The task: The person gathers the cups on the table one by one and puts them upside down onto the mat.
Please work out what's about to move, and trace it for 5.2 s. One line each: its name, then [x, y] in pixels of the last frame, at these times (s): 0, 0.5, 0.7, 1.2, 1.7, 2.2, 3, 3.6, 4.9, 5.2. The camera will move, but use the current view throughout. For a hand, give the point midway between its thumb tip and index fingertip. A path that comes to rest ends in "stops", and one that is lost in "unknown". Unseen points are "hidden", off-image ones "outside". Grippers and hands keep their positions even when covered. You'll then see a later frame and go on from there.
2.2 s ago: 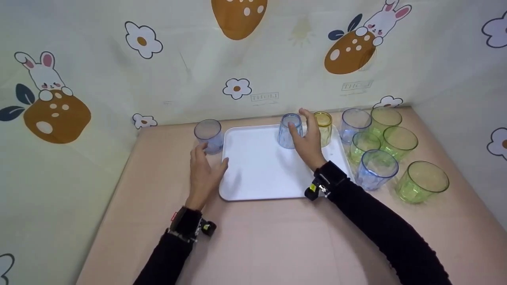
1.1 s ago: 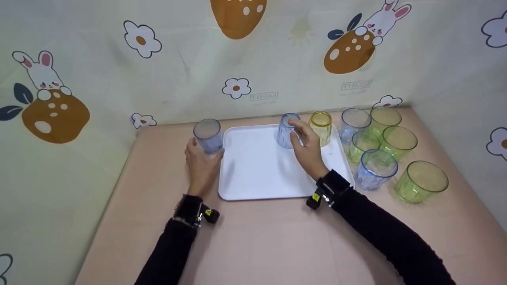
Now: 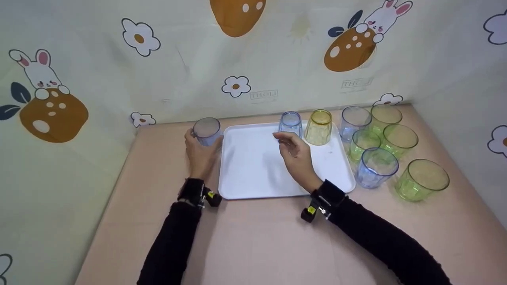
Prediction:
clear blue cup: [208, 132] [208, 132] [208, 132] [207, 132] [207, 132] [204, 133] [206, 131] [223, 127] [266, 131] [272, 132]
left hand: [204, 135] [205, 134] [206, 134] [208, 132] [207, 133] [204, 133] [204, 129] [218, 126] [256, 132] [263, 133]
right hand: [274, 142] [271, 147] [270, 149] [270, 149] [272, 149] [275, 147] [278, 146] [282, 145] [286, 137] [286, 135]

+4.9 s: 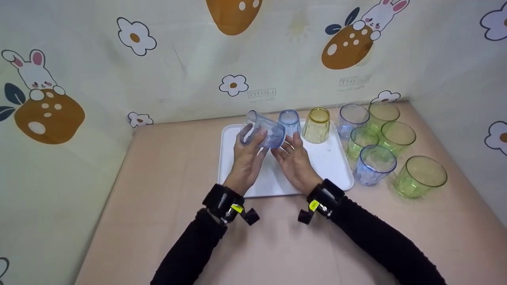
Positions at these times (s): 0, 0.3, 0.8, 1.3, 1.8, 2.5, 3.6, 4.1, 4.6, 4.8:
clear blue cup: [264, 130] [270, 131] [277, 132] [277, 133] [278, 135] [279, 136] [282, 136] [286, 136] [290, 138] [292, 139]
left hand: [255, 130] [261, 132] [264, 133] [268, 134] [265, 136] [266, 136] [269, 144] [265, 146] [261, 147] [259, 146]

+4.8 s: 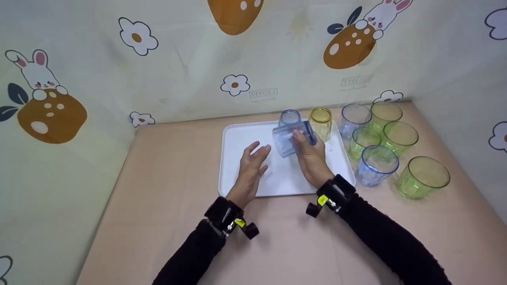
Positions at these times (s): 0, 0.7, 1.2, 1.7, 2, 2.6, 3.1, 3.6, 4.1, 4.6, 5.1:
clear blue cup: [293, 139] [296, 141] [289, 141] [280, 139] [274, 136] [268, 134] [265, 132] stops
left hand: [260, 146] [261, 149] [261, 152] [262, 160] [264, 168] [269, 178] [270, 185] [255, 176] stops
right hand: [292, 131] [293, 134] [286, 136] [273, 134] [267, 132] [257, 128] [257, 126] stops

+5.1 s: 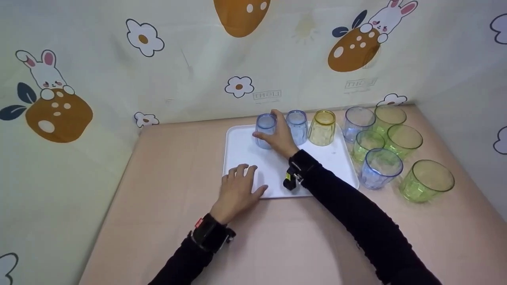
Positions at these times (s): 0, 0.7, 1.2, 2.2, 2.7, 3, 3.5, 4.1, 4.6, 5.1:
right hand: [260, 124] [268, 116] [289, 118] [339, 119] [361, 137] [370, 149] [371, 167] stops

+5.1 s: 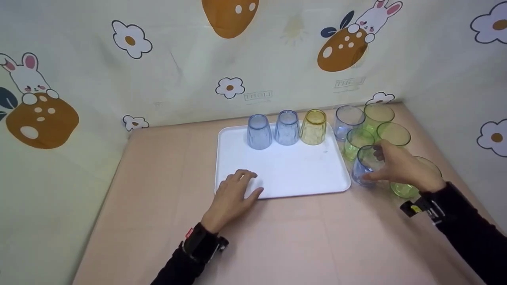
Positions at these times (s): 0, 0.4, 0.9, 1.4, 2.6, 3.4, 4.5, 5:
clear blue cup: [369, 165] [369, 167] [363, 168] [352, 165] [317, 145] [295, 139] [272, 155] [269, 157]
left hand: [256, 185] [257, 185] [256, 184] [257, 182] [269, 165] [263, 145] [260, 143] [259, 146]
right hand: [364, 165] [364, 167] [359, 167] [351, 162] [321, 144] [299, 139] [275, 158] [273, 160]

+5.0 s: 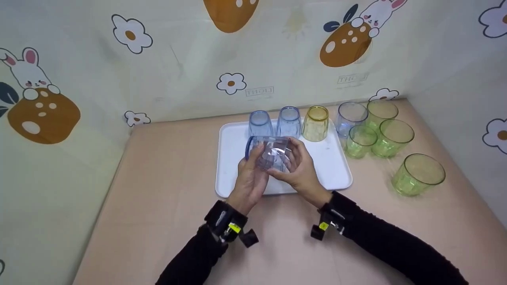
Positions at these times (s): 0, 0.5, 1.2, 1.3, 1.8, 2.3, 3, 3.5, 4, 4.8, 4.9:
clear blue cup: [269, 154] [251, 153] [221, 147] [220, 146] [220, 140] [223, 135] [227, 129] [230, 129] [235, 130] stops
left hand: [260, 142] [244, 145] [214, 140] [215, 139] [218, 134] [222, 129] [228, 124] [228, 124] [233, 125] [230, 122] [230, 122]
right hand: [274, 156] [281, 155] [316, 140] [322, 137] [340, 130] [339, 130] [335, 133] [333, 135] [331, 137] [325, 142] [326, 142]

